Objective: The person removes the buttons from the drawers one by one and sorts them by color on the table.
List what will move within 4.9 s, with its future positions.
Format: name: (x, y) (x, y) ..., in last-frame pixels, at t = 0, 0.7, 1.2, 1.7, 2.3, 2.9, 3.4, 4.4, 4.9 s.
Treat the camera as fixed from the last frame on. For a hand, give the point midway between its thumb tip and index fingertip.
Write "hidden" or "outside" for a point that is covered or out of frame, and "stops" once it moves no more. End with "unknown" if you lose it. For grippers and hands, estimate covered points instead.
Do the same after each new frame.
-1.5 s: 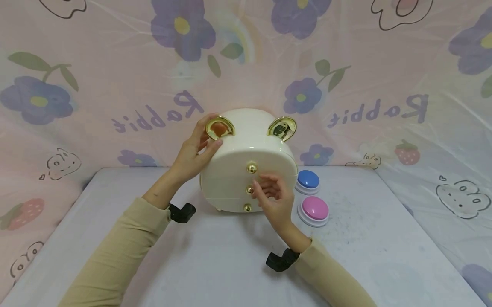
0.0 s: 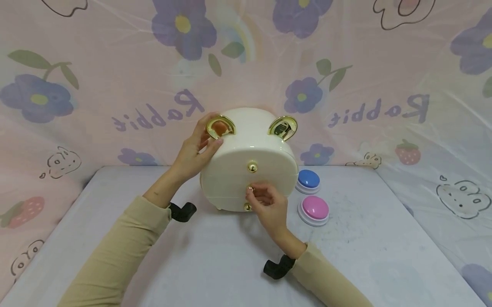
cream rectangular drawer with gold knob: (248, 187) (250, 191) (252, 201) (254, 212) stops
green button with white base: hidden (263, 187) (263, 187) (263, 187) (263, 187) (263, 187) (262, 196) stops
right hand: (252, 191) (252, 200) (256, 215) (258, 228) (261, 226) (272, 187) (261, 194) (265, 201) (266, 198)

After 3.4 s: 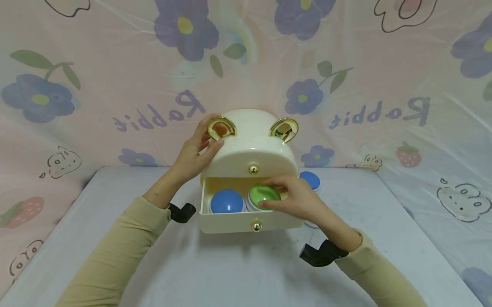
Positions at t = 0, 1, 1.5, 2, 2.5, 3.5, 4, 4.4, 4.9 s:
green button with white base: (264, 198) (263, 200) (264, 198) (267, 195) (267, 193) (274, 189) (289, 188) (308, 192) (328, 198)
right hand: (262, 196) (265, 202) (266, 200) (270, 196) (271, 192) (279, 188) (294, 185) (314, 191) (334, 196)

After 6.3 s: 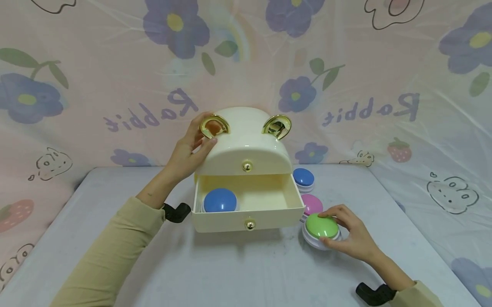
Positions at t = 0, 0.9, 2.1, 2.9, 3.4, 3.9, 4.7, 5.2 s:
green button with white base: (321, 230) (319, 237) (310, 254) stops
right hand: (323, 230) (320, 237) (319, 209) (301, 173) (262, 178) (234, 195) (220, 203) (221, 204)

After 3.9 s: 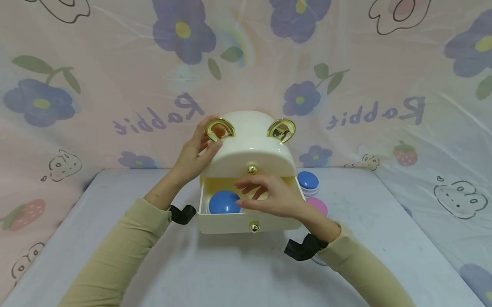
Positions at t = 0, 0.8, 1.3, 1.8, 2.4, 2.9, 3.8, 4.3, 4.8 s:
blue button with white base: (224, 203) (224, 203) (224, 203) (227, 202) (243, 199) (260, 194) (283, 188) (301, 186) (318, 180)
right hand: (238, 197) (225, 205) (226, 206) (227, 204) (244, 200) (262, 192) (287, 181) (307, 180) (324, 175)

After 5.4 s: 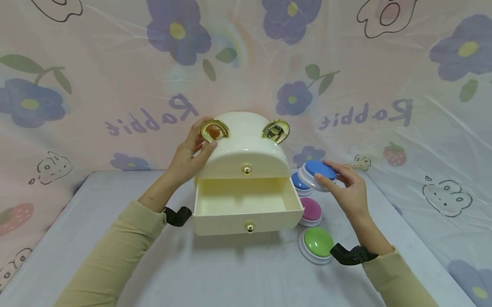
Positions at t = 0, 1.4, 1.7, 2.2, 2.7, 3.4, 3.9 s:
blue button with white base: (317, 174) (322, 174) (325, 174) (329, 177) (327, 181) stops
right hand: (325, 169) (328, 169) (331, 170) (335, 173) (333, 177) (333, 181) (334, 173)

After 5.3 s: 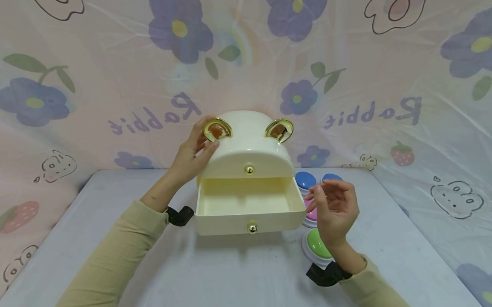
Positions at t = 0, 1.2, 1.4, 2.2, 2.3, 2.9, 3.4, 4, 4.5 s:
cream rectangular drawer with gold knob: (251, 215) (251, 215) (251, 215) (251, 213) (251, 211) (248, 198) (245, 190) stops
right hand: (325, 185) (268, 229) (261, 231) (253, 233) (253, 231) (249, 211) (246, 197) (246, 195) (252, 202)

